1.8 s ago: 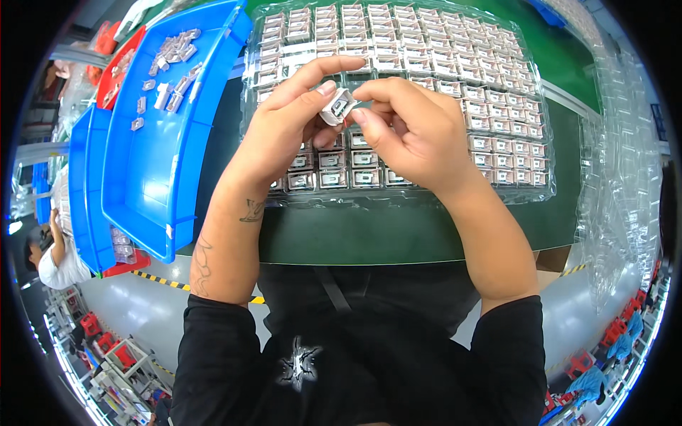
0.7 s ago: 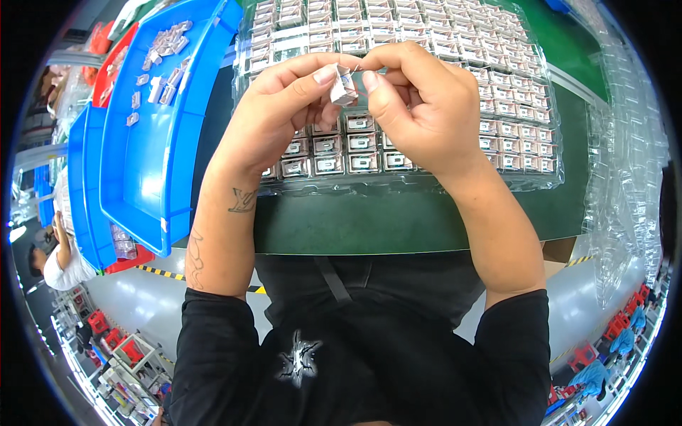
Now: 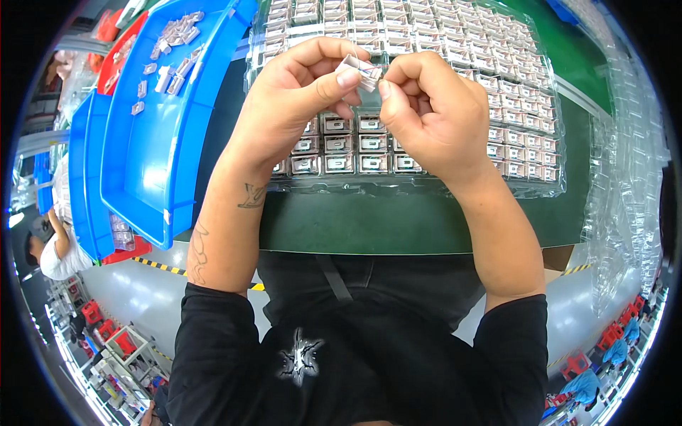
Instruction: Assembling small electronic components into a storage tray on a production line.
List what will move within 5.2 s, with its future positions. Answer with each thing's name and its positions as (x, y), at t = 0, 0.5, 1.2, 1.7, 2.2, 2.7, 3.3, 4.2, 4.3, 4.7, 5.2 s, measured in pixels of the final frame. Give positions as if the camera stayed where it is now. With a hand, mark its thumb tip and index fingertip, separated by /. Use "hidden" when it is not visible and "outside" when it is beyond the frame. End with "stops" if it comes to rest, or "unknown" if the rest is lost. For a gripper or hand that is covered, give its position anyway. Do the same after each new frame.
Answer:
small white electronic component: (361, 73) (362, 71) (354, 74) (356, 80) (354, 100) (340, 87) (292, 85) (269, 67) (245, 57) (163, 47) hidden
left hand: (354, 75)/(365, 60) (357, 76)/(364, 51) (351, 62)/(367, 40) (351, 66)/(370, 50) (344, 66)/(374, 65) (329, 61)/(364, 56) (279, 57)/(303, 40) (249, 46)/(272, 26) (220, 48)/(271, 23) (156, 54)/(188, 27) (114, 103)/(140, 73)
right hand: (384, 93)/(392, 91) (383, 93)/(394, 89) (375, 96)/(378, 82) (384, 92)/(386, 87) (384, 99)/(389, 94) (389, 98)/(394, 98) unknown

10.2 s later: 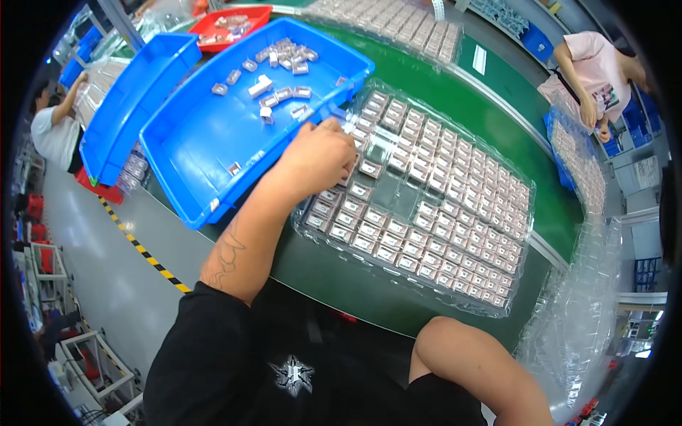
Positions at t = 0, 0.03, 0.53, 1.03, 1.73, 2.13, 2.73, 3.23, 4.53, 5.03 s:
small white electronic component: hidden hidden hidden (369, 118) (480, 136) (560, 172) (615, 266) (601, 241) (513, 174) (501, 180)
small white electronic component: hidden hidden hidden (361, 140) (473, 152) (545, 185) (600, 269) (584, 243) hidden hidden
small white electronic component: hidden hidden hidden hidden hidden hidden (431, 121) (458, 100) (477, 115) (467, 122)
left hand: (340, 176)/(341, 172) (340, 176)/(342, 173) (349, 172)/(346, 172) (354, 133)/(353, 129) (466, 135)/(476, 120) (444, 128)/(445, 116) (420, 127)/(417, 116) (442, 113)/(434, 103) (462, 148)/(475, 115) (456, 162)/(488, 113)

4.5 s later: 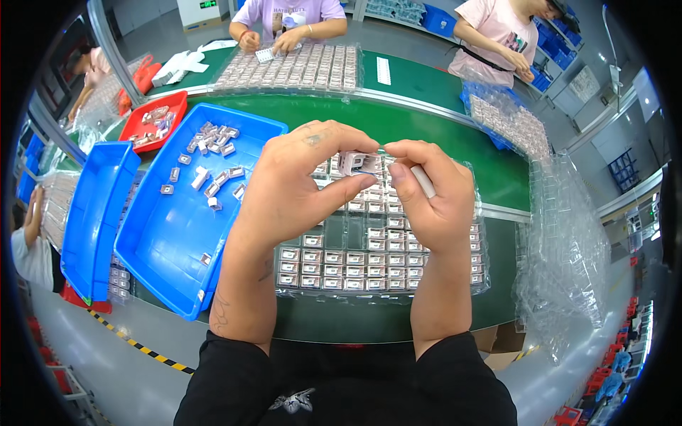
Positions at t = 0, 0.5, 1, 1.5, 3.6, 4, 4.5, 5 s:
small white electronic component: (422, 181) (414, 190) (418, 189) (412, 185) (389, 172) (376, 158) (362, 168) (335, 141)
small white electronic component: hidden hidden hidden hidden hidden (381, 181) (365, 187) hidden
small white electronic component: (359, 164) (355, 170) (368, 161) (352, 146) (237, 123) (273, 129) stops
left hand: (369, 181)/(369, 151) (370, 193)/(379, 144) (364, 175)/(371, 148) (346, 144)/(361, 131) (259, 123)/(246, 117) (347, 160)/(356, 127) (352, 168)/(359, 153) (321, 141)/(325, 130)
right hand: (392, 170)/(391, 153) (391, 182)/(392, 176) (394, 183)/(396, 179) (383, 169)/(385, 162) (359, 164)/(364, 164) (408, 122)/(363, 129) (369, 131)/(339, 133) (342, 143)/(328, 138)

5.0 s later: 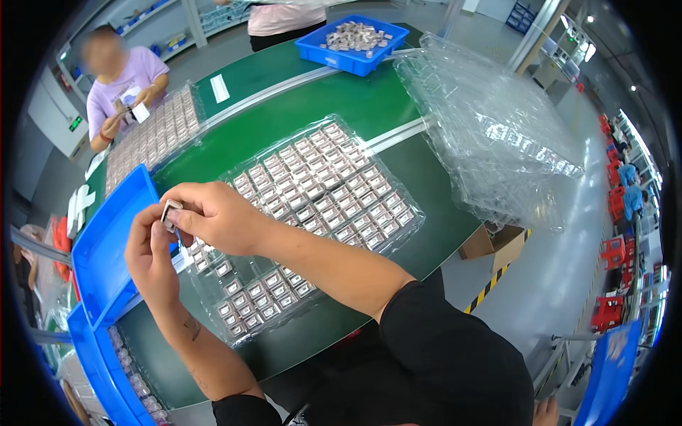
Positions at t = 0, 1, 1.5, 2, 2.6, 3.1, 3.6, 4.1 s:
small white electronic component: (172, 214) (170, 231) (183, 226) (181, 208) (187, 212) (188, 216) (179, 211) (183, 205)
left hand: (163, 223)/(164, 208) (185, 234)/(173, 209) (198, 241)/(178, 211) (192, 221)/(169, 194) (191, 227)/(173, 201) (189, 230)/(175, 204) (185, 228)/(164, 199) (182, 222)/(166, 196)
right hand: (171, 216)/(165, 217) (189, 230)/(185, 222) (200, 231)/(197, 227) (198, 218)/(197, 215) (199, 206)/(204, 202) (196, 201)/(201, 203) (197, 210)/(198, 199) (196, 219)/(201, 215)

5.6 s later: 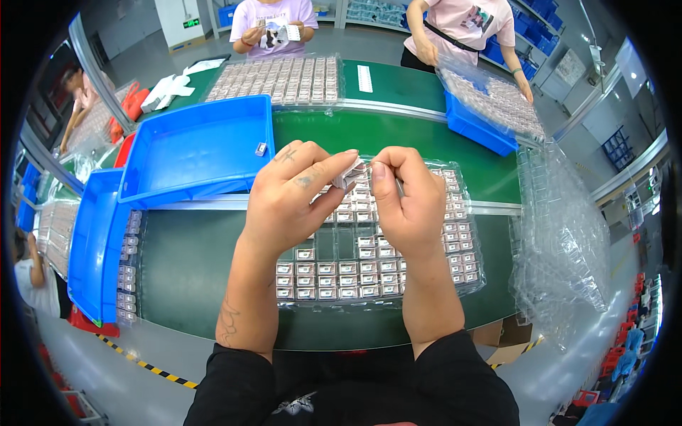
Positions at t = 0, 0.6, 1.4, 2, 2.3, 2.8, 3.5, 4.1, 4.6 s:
small white electronic component: (350, 173) (350, 173) (355, 174) (365, 172) (345, 166) (328, 176) (249, 128) (249, 128) (222, 138)
small white electronic component: (261, 149) (261, 149) (261, 149) (261, 149) (261, 149) (261, 149) (261, 149) (261, 149) (243, 155)
blue plastic bin: (198, 150) (198, 150) (198, 150) (198, 150) (198, 150) (198, 150) (198, 150) (195, 150) (178, 187)
left hand: (338, 187)/(352, 155) (343, 191)/(355, 156) (335, 184)/(355, 155) (342, 182)/(354, 145) (342, 177)/(342, 141) (330, 184)/(332, 150) (243, 161)/(232, 147) (190, 202)/(182, 198) (210, 205)/(204, 202)
right hand: (375, 167)/(375, 168) (374, 163)/(377, 163) (366, 178)/(376, 173) (348, 193)/(357, 190) (364, 186)/(363, 168) (345, 185)/(343, 167) (373, 179)/(371, 165) (395, 174)/(395, 158) (451, 156)/(443, 139)

